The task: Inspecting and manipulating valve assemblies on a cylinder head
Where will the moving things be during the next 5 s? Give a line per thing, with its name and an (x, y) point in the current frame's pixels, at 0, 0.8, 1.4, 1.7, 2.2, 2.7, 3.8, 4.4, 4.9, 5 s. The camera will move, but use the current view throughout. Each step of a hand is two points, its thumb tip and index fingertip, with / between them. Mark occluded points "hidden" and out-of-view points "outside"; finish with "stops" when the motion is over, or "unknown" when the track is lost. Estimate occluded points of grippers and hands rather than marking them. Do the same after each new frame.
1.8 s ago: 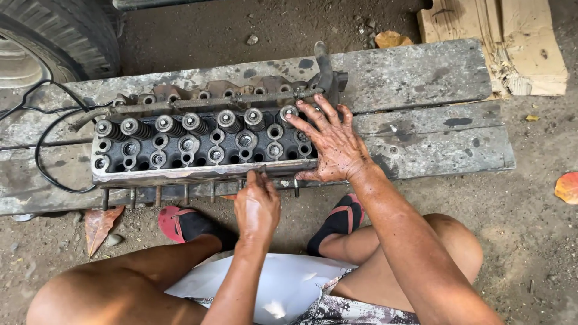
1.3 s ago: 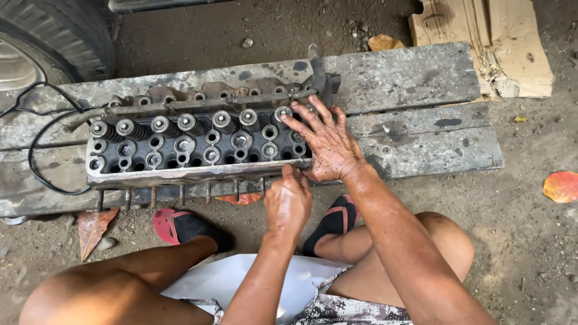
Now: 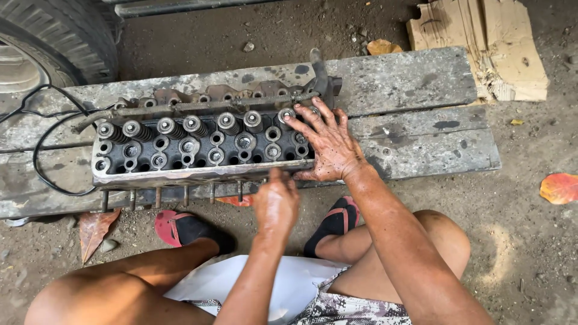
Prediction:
small dark piece of sandpaper: (284, 173) (212, 175) (270, 170) (305, 167) (289, 172) (307, 170) (304, 174) (295, 171) (297, 170) (309, 173)
left hand: (291, 181)/(285, 181) (218, 178)/(216, 186) (276, 178)/(269, 179) (309, 177)/(302, 177) (293, 182)/(286, 181) (313, 179)/(305, 180) (307, 181)/(303, 185) (300, 174)/(293, 181) (301, 174)/(296, 182) (315, 180)/(309, 183)
right hand: (299, 178)/(287, 117) (301, 180)/(288, 117) (301, 180)/(288, 117) (305, 175)/(290, 119) (312, 181)/(291, 122) stops

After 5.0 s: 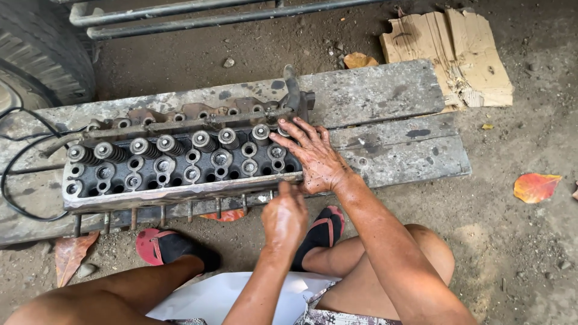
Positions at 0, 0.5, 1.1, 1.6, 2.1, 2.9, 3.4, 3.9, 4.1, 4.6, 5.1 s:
small dark piece of sandpaper: (293, 185) (283, 184) (277, 182) (284, 181) (311, 138) (329, 164) (329, 170) (327, 174) (326, 174) (323, 175) (310, 179)
left hand: (298, 192)/(293, 195) (288, 189)/(283, 195) (284, 190)/(278, 191) (289, 188)/(283, 188) (303, 151)/(300, 147) (259, 160)/(260, 147) (255, 160)/(257, 152) (253, 160)/(253, 155) (255, 161)/(253, 155) (257, 161)/(255, 155) (271, 159)/(268, 154)
right hand: (296, 190)/(274, 134) (295, 190)/(274, 135) (297, 191)/(275, 134) (288, 181)/(266, 140) (341, 127)/(300, 123) (327, 168)/(327, 168) (321, 177)/(324, 176) (320, 179)/(323, 176) (321, 177)/(319, 177) (316, 180)/(317, 178) (304, 184)/(305, 183)

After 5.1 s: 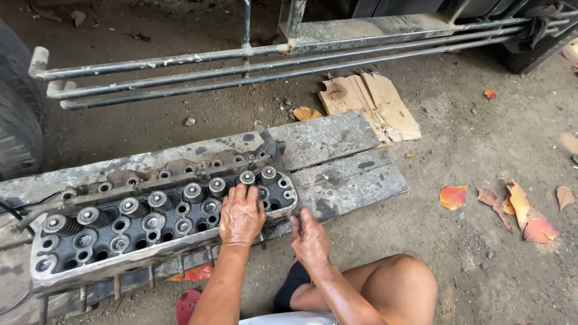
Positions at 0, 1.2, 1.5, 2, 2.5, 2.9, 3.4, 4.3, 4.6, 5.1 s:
small dark piece of sandpaper: (297, 214) (297, 211) (304, 206) (313, 197) (308, 201) (305, 205) (308, 203) (304, 184) stops
left hand: (258, 201)/(255, 196) (272, 204)/(269, 193) stops
right hand: (292, 219)/(293, 218) (295, 219)/(296, 215) (299, 210)/(301, 209) (308, 202)/(308, 198) (305, 207)/(304, 203) (303, 210)/(301, 206) (304, 206)/(303, 203) (301, 188)/(297, 187) (304, 184)/(300, 183) (305, 188)/(302, 185)

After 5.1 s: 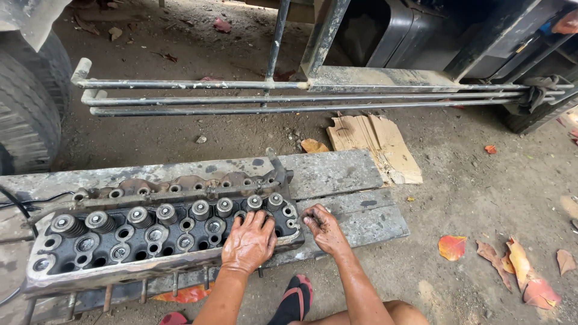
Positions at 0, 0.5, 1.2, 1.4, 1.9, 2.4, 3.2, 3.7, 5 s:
small dark piece of sandpaper: (309, 216) (312, 216) (313, 221) (309, 226) (303, 223) (305, 224) (314, 213) (302, 201) (303, 210)
right hand: (306, 221)/(304, 218) (308, 222)/(306, 216) (310, 227)/(306, 223) (307, 233)/(304, 230) (300, 229)/(301, 227) (304, 233)/(302, 228) (309, 220)/(307, 218) (300, 209)/(298, 205) (301, 215)/(297, 214)

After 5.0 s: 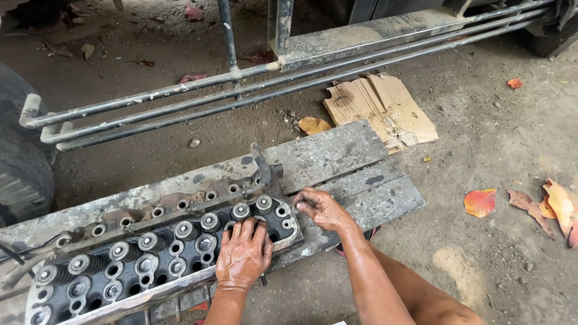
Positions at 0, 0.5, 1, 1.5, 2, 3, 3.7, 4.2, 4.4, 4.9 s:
small dark piece of sandpaper: (299, 200) (300, 195) (313, 214) (311, 206) (312, 218) (308, 211) (304, 204) (294, 191) (299, 196) (291, 189)
right hand: (298, 207)/(293, 206) (298, 202)/(295, 197) (309, 225)/(308, 221) (311, 216)/(307, 208) (311, 224)/(312, 222) (306, 218)/(307, 220) (302, 213)/(303, 213) (292, 199)/(293, 197) (299, 203)/(300, 204) (287, 197)/(289, 193)

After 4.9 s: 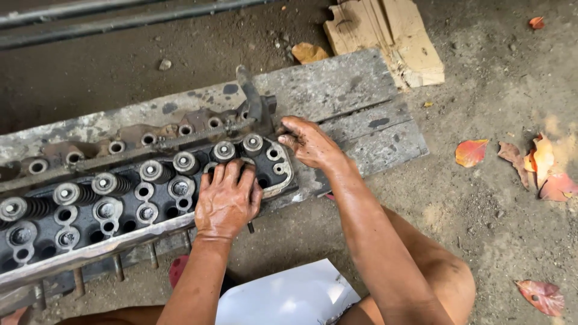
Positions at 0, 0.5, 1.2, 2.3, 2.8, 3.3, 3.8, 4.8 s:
left hand: (252, 180)/(250, 169) (253, 180)/(251, 168) (253, 180)/(252, 167) (255, 180)/(253, 167) (255, 180)/(254, 167) (256, 181)/(254, 169) (258, 180)/(256, 167) (263, 190)/(256, 178)

